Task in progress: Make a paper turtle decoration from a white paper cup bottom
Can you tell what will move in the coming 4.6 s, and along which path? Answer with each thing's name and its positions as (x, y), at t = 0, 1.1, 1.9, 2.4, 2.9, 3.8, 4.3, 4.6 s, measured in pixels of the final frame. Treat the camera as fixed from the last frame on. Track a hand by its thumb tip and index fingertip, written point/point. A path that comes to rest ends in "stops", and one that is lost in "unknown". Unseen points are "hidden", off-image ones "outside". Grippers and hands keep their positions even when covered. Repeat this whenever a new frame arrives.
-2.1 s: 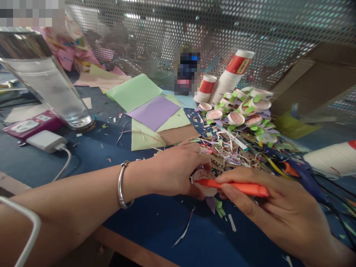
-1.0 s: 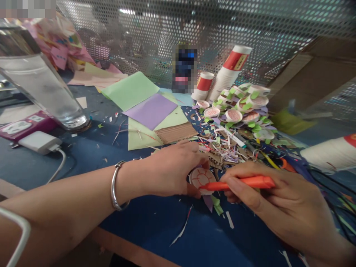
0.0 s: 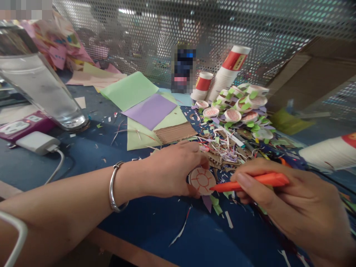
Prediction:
orange marker pen: (249, 184) (247, 184) (245, 189) (242, 180) (248, 188) (248, 186) (239, 185) (242, 183)
left hand: (199, 194)/(205, 173) (203, 194)/(209, 173) (205, 196)/(208, 174) (204, 188)/(207, 176) (205, 195)/(210, 174) (204, 193)/(208, 175) (205, 193)/(208, 175) (209, 190)/(207, 176)
right hand: (239, 174)/(235, 187) (234, 178)/(231, 183) (233, 182)/(234, 194) (231, 175)/(226, 177) (235, 180)/(233, 189) (238, 179)/(235, 187) (228, 181)/(224, 186) (232, 179)/(227, 181)

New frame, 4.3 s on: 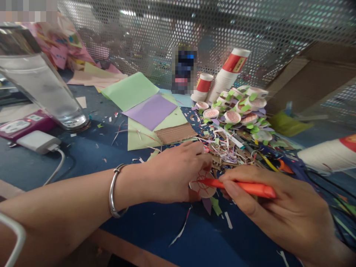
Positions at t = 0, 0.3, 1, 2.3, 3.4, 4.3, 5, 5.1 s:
orange marker pen: (238, 186) (241, 184) (239, 189) (247, 186) (244, 181) (243, 180) (239, 178) (237, 178)
left hand: (205, 194)/(207, 176) (209, 191)/(207, 177) (204, 196)/(209, 176) (210, 192)/(206, 176) (200, 197)/(205, 177) stops
right hand: (228, 182)/(224, 186) (231, 180)/(227, 181) (229, 183)/(225, 188) (236, 180)/(232, 184) (234, 175)/(229, 180) (233, 174)/(228, 177) (229, 173)/(224, 176) (229, 174)/(222, 176)

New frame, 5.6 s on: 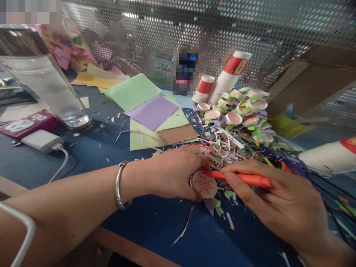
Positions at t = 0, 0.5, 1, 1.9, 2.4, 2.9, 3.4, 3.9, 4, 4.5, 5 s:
orange marker pen: (238, 177) (237, 178) (240, 180) (235, 181) (234, 179) (235, 184) (276, 174) (250, 156) (250, 155) (258, 159) (274, 159)
paper cup bottom turtle with purple limbs: (205, 185) (204, 184) (204, 185) (204, 185) (204, 185) (206, 186) (206, 169) (216, 168) (217, 168) (220, 166) (231, 160)
left hand: (202, 198)/(207, 176) (202, 200)/(206, 176) (202, 200)/(207, 176) (201, 199)/(207, 178) (202, 199)/(207, 178) (203, 201)/(208, 180) (204, 185)/(208, 160) (209, 178)/(225, 157) (209, 177)/(226, 157) (207, 178)/(234, 154) (232, 172)/(226, 161)
right hand: (228, 174)/(223, 174) (227, 176)/(222, 176) (229, 175)/(225, 177) (225, 178)/(222, 177) (224, 177)/(220, 177) (227, 181)/(223, 182) (266, 172)/(258, 163) (234, 163)/(231, 150) (235, 163)/(233, 150) (236, 163)/(238, 153) (248, 159)/(250, 150)

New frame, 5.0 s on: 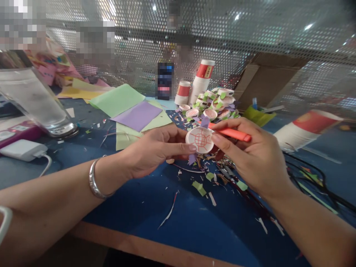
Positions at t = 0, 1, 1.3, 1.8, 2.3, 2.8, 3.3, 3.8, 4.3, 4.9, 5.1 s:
orange marker pen: (229, 133) (242, 142) (241, 143) (240, 144) (240, 143) (239, 143) (245, 143) (245, 142) (242, 147) stops
paper cup bottom turtle with purple limbs: (200, 140) (196, 145) (197, 146) stops
left hand: (199, 148)/(198, 143) (204, 149)/(194, 145) (201, 148)/(195, 145) (201, 147)/(197, 149) (204, 148)/(199, 152) (204, 145)/(196, 152) (199, 145)/(198, 148) (198, 143)/(195, 145) (198, 147)/(197, 150) (200, 146)/(200, 151) (200, 146)/(200, 151)
right hand: (212, 137)/(213, 130) (235, 138)/(223, 135) (232, 139)/(220, 136) (232, 140)/(220, 137) (232, 140)/(220, 136) (230, 141)/(219, 136) (238, 140)/(226, 134) (237, 140)/(225, 134) (232, 147)/(221, 139) (230, 150)/(220, 140) (230, 150)/(220, 141)

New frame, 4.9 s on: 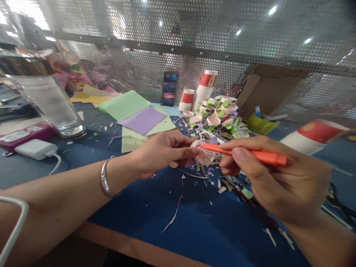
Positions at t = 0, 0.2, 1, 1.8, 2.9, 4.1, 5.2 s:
orange marker pen: (244, 153) (244, 153) (244, 156) (246, 158) (248, 160) (249, 162) (251, 162)
paper cup bottom turtle with purple limbs: (203, 152) (203, 151) (203, 151) (204, 152) (205, 149) (205, 146) (205, 144)
left hand: (204, 150)/(204, 156) (204, 150)/(204, 155) (205, 151)/(204, 156) (206, 152)/(206, 157) (203, 149)/(202, 150) (205, 148)/(200, 148) (205, 149)/(198, 148)
right hand: (234, 154)/(224, 144) (234, 155)/(224, 146) (233, 155)/(222, 146) (233, 156)/(223, 147) (234, 157)/(222, 150) (236, 158)/(224, 157) (238, 156)/(227, 157)

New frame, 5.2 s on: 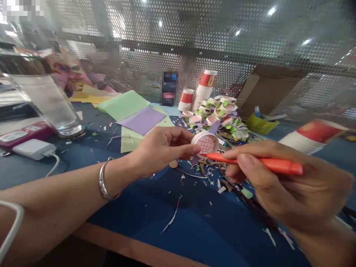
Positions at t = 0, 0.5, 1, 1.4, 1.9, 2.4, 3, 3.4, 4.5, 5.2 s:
orange marker pen: (251, 162) (247, 163) (250, 158) (249, 160) (253, 160) (251, 161) (251, 158) (255, 156) (260, 156) (263, 159)
paper cup bottom turtle with purple limbs: (205, 144) (205, 148) (203, 145) (203, 143) (205, 143) (206, 143) (206, 141) (201, 142) (205, 151) (207, 153)
left hand: (205, 149)/(198, 148) (204, 150)/(199, 150) (202, 147)/(196, 148) (203, 146)/(196, 146) (202, 148)/(198, 145) (206, 151)/(201, 147) (206, 150)/(199, 144) (210, 155)/(189, 150) (211, 164)/(200, 159) (209, 173)/(193, 161)
right hand: (238, 156)/(227, 157) (235, 158)/(223, 158) (236, 155)/(225, 154) (237, 156)/(226, 157) (237, 155)/(227, 156) (236, 157)/(226, 158) (237, 153)/(225, 151) (241, 148)/(229, 147) (243, 153)/(230, 144) (251, 146)/(237, 158)

